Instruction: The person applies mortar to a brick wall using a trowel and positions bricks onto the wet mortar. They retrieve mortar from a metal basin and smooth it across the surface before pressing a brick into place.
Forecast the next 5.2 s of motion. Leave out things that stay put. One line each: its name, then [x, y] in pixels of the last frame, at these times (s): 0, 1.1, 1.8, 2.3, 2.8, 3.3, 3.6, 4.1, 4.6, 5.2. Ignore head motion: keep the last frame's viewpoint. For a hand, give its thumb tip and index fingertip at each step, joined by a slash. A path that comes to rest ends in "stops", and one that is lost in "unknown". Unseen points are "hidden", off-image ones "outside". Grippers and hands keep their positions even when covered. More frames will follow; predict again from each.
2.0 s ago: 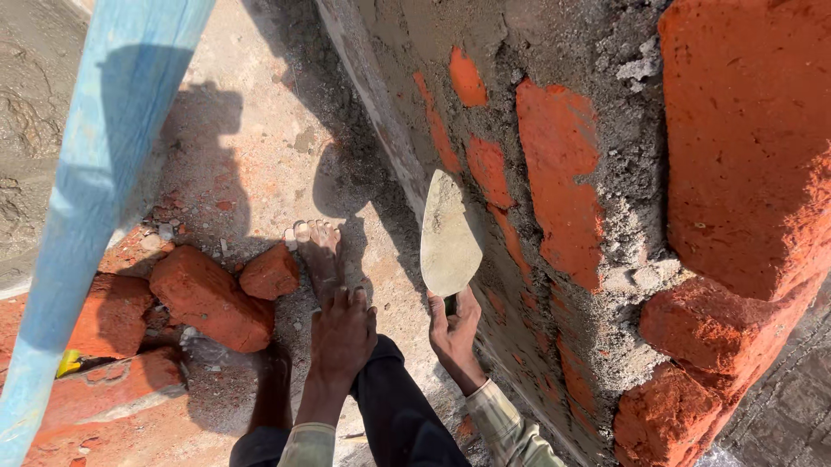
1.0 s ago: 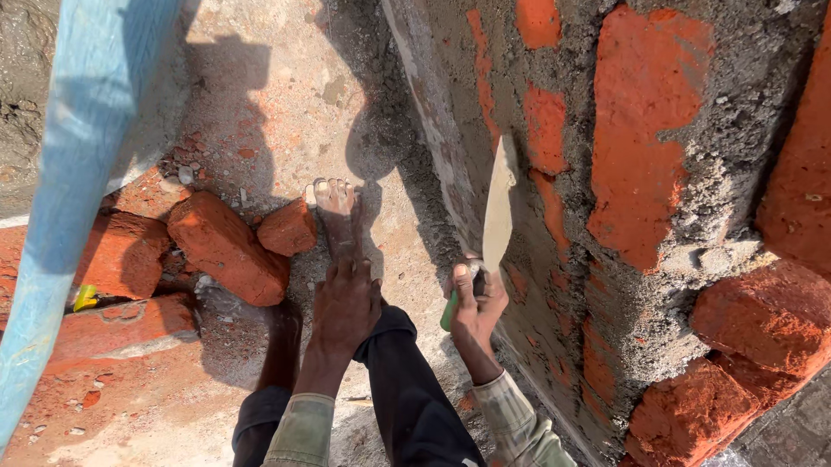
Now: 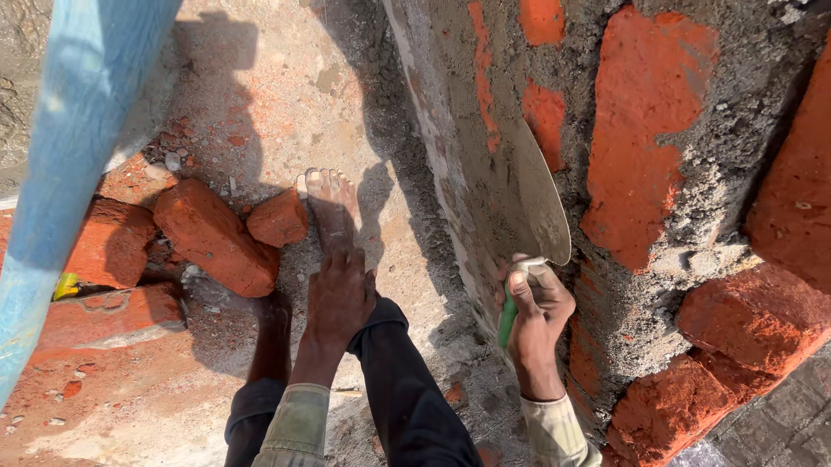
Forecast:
metal trowel with green handle: [541, 218] [551, 164] [505, 171] outside outside [9, 74] [69, 122] [86, 34] [111, 64] outside
left hand: [374, 276]/[359, 255] [367, 279]/[354, 262] [368, 271]/[367, 261] [395, 265]/[379, 254] [384, 251]/[365, 246] [370, 261]/[348, 247] [363, 269]/[345, 256] [329, 293]/[308, 267] [326, 283]/[309, 272] [341, 288]/[315, 269]
right hand: [512, 275]/[512, 261] [502, 222]/[497, 214] [492, 249]/[483, 238] outside [36, 27]/outside [60, 93]/[107, 92] [127, 122]/[128, 102] [182, 72]/[149, 26] [176, 69]/[157, 39] [69, 100]/[53, 79]

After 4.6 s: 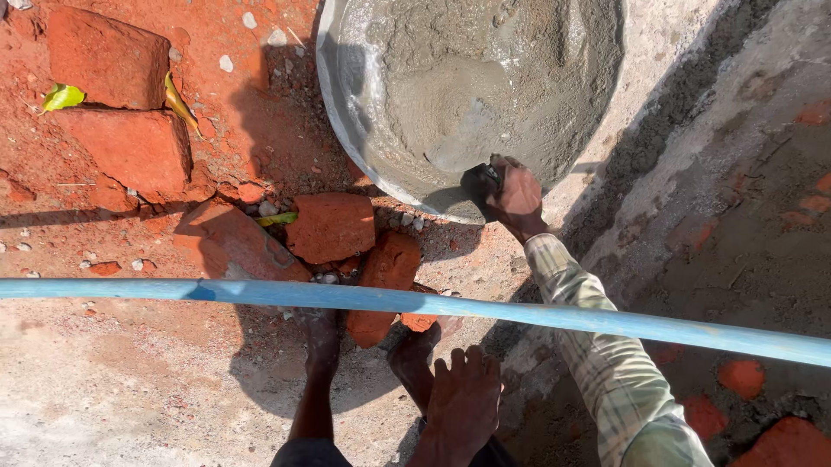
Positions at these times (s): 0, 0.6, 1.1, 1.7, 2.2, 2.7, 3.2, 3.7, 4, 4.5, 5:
metal trowel with green handle: [462, 143] [513, 141] [545, 143] [608, 360] [714, 392] [737, 417] [744, 374] [754, 388] [682, 398] [706, 459] [646, 435]
left hand: [497, 396]/[484, 375] [485, 402]/[474, 371] [461, 406]/[460, 382] [417, 433]/[415, 406] [412, 448]/[411, 423] [429, 441]/[425, 412] [412, 442]/[404, 413] [422, 445]/[413, 416] [428, 442]/[418, 411] [446, 444]/[437, 414] [445, 445]/[437, 414]
right hand: [493, 185]/[501, 166] [513, 186]/[516, 171] [544, 216]/[549, 210] [580, 387]/[592, 377] [686, 407]/[673, 403] [706, 435]/[696, 428] [713, 390]/[698, 384] [711, 411]/[695, 406] [652, 425]/[636, 434] outside [615, 458]/[611, 462]

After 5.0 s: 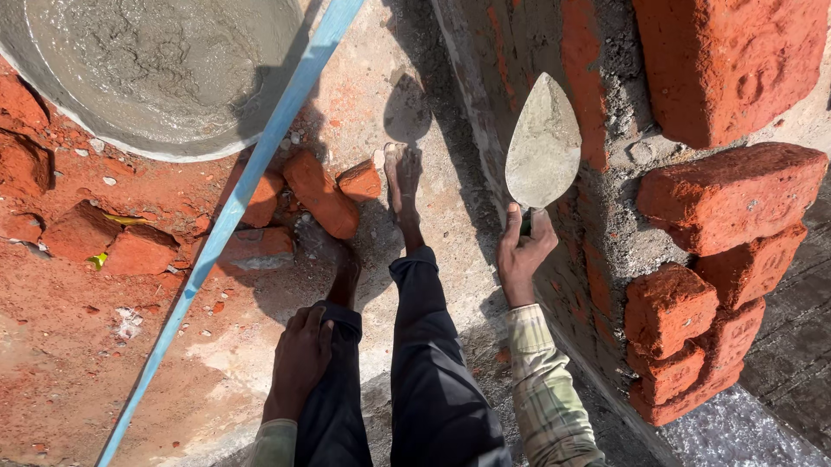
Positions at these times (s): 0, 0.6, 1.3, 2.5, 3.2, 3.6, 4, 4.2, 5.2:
metal trowel with green handle: [541, 153] [465, 180] [170, 76] [82, 68] [429, 167] [471, 156] [491, 171] [512, 175] [519, 218]
left hand: [329, 321]/[322, 305] [359, 316]/[353, 304] [354, 320]/[345, 309] [351, 311]/[344, 300] [359, 304]/[350, 293] [365, 288]/[358, 277] [357, 274]/[348, 265] [355, 273]/[347, 266] [357, 283]/[349, 272]
right hand: [513, 204]/[531, 203] [461, 227]/[472, 240] [217, 93]/[218, 80] [164, 105]/[154, 86] [422, 207]/[426, 196] [453, 196]/[453, 191] [475, 220]/[472, 215] [487, 224]/[484, 218] [502, 264]/[497, 258]

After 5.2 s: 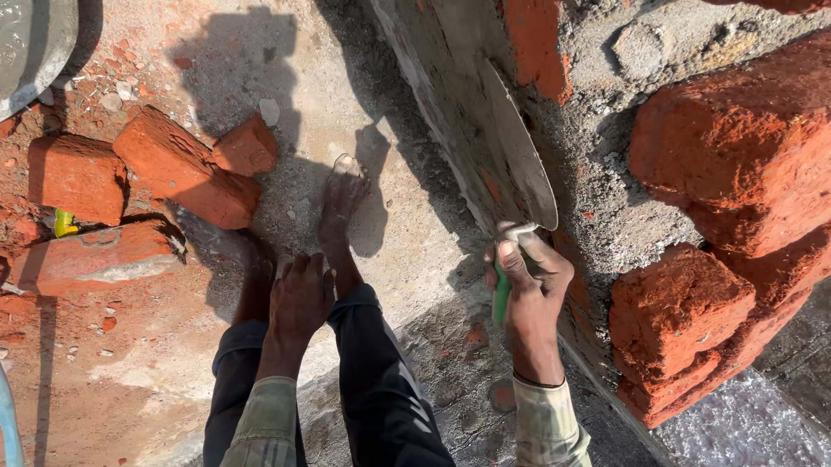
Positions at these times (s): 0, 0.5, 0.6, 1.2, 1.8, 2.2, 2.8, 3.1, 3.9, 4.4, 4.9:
metal trowel with green handle: [526, 175] [596, 219] [589, 231] [484, 148] [615, 215] [213, 59] outside outside outside [179, 28] [421, 248]
left hand: [332, 273]/[321, 259] [334, 272]/[323, 259] [333, 271]/[322, 258] [324, 276]/[315, 261] [314, 271]/[305, 255] [336, 288]/[323, 273] [340, 273]/[321, 256] [334, 276]/[316, 260] [318, 270]/[299, 248] [299, 300]/[288, 281] [335, 307]/[327, 279]
right hand: [505, 244]/[499, 234] [547, 293]/[543, 274] [531, 291]/[529, 271] [462, 220]/[464, 207] [571, 289]/[567, 264] [247, 156]/[256, 149] outside/[15, 46] outside outside [261, 111]/[249, 83] [426, 282]/[425, 276]

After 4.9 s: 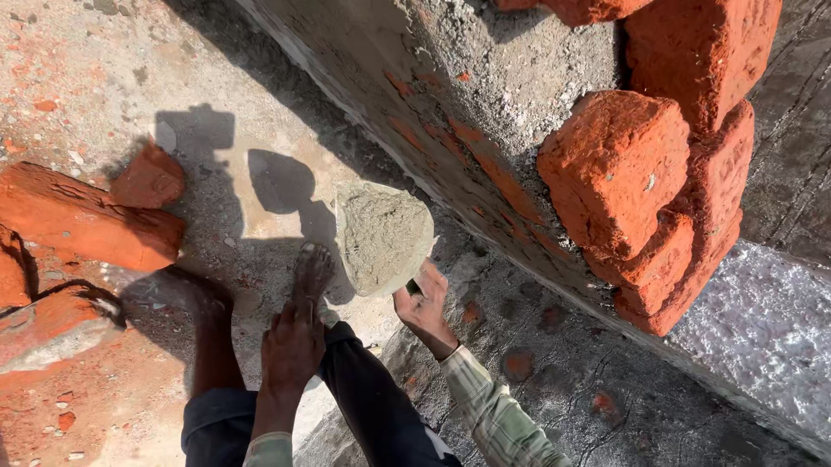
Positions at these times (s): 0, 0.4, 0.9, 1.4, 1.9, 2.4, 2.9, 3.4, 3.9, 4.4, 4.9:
metal trowel with green handle: [384, 241] [454, 230] [506, 245] [496, 244] [471, 196] [466, 238] [466, 232] [495, 251] [472, 282] [534, 254] [465, 271]
left hand: [321, 322]/[308, 298] [320, 318]/[306, 296] [298, 320]/[284, 312] [297, 322]/[284, 311] [293, 324]/[279, 314] [290, 323]/[278, 310] [275, 330]/[262, 321] [274, 324]/[261, 316] [272, 325]/[258, 314] [268, 322]/[255, 313] [260, 321]/[246, 312]
right hand: [399, 273]/[395, 267] [446, 273]/[447, 270] [506, 297]/[504, 289] [482, 293]/[490, 278] [465, 255]/[464, 251] [449, 281]/[456, 283] [464, 276]/[465, 277] [473, 298]/[478, 294] [468, 325]/[472, 303] [533, 300]/[530, 294] [480, 307]/[483, 303]

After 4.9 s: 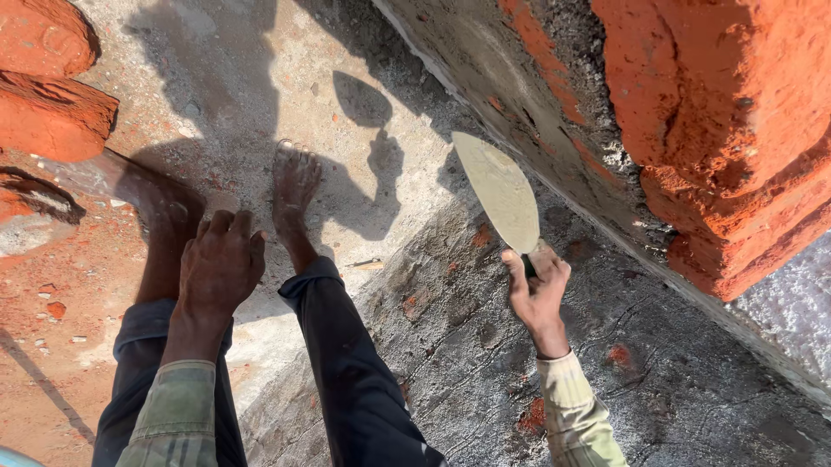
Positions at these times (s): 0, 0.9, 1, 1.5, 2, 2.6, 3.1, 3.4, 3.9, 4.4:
metal trowel with green handle: [501, 201] [587, 228] [523, 198] outside outside outside outside outside [331, 202] [467, 219]
left hand: [262, 233]/[248, 221] [260, 228]/[246, 217] [264, 235]/[252, 220] [272, 264]/[258, 241] [227, 251]/[209, 221] [248, 231]/[235, 215] [256, 242]/[240, 225] [261, 253]/[245, 235] [266, 257]/[250, 237] [248, 263]/[233, 249]
right hand: [511, 246]/[516, 240] [554, 276]/[557, 267] [505, 262]/[506, 257] outside outside outside outside outside [378, 231]/[371, 212] [469, 266]/[475, 244]

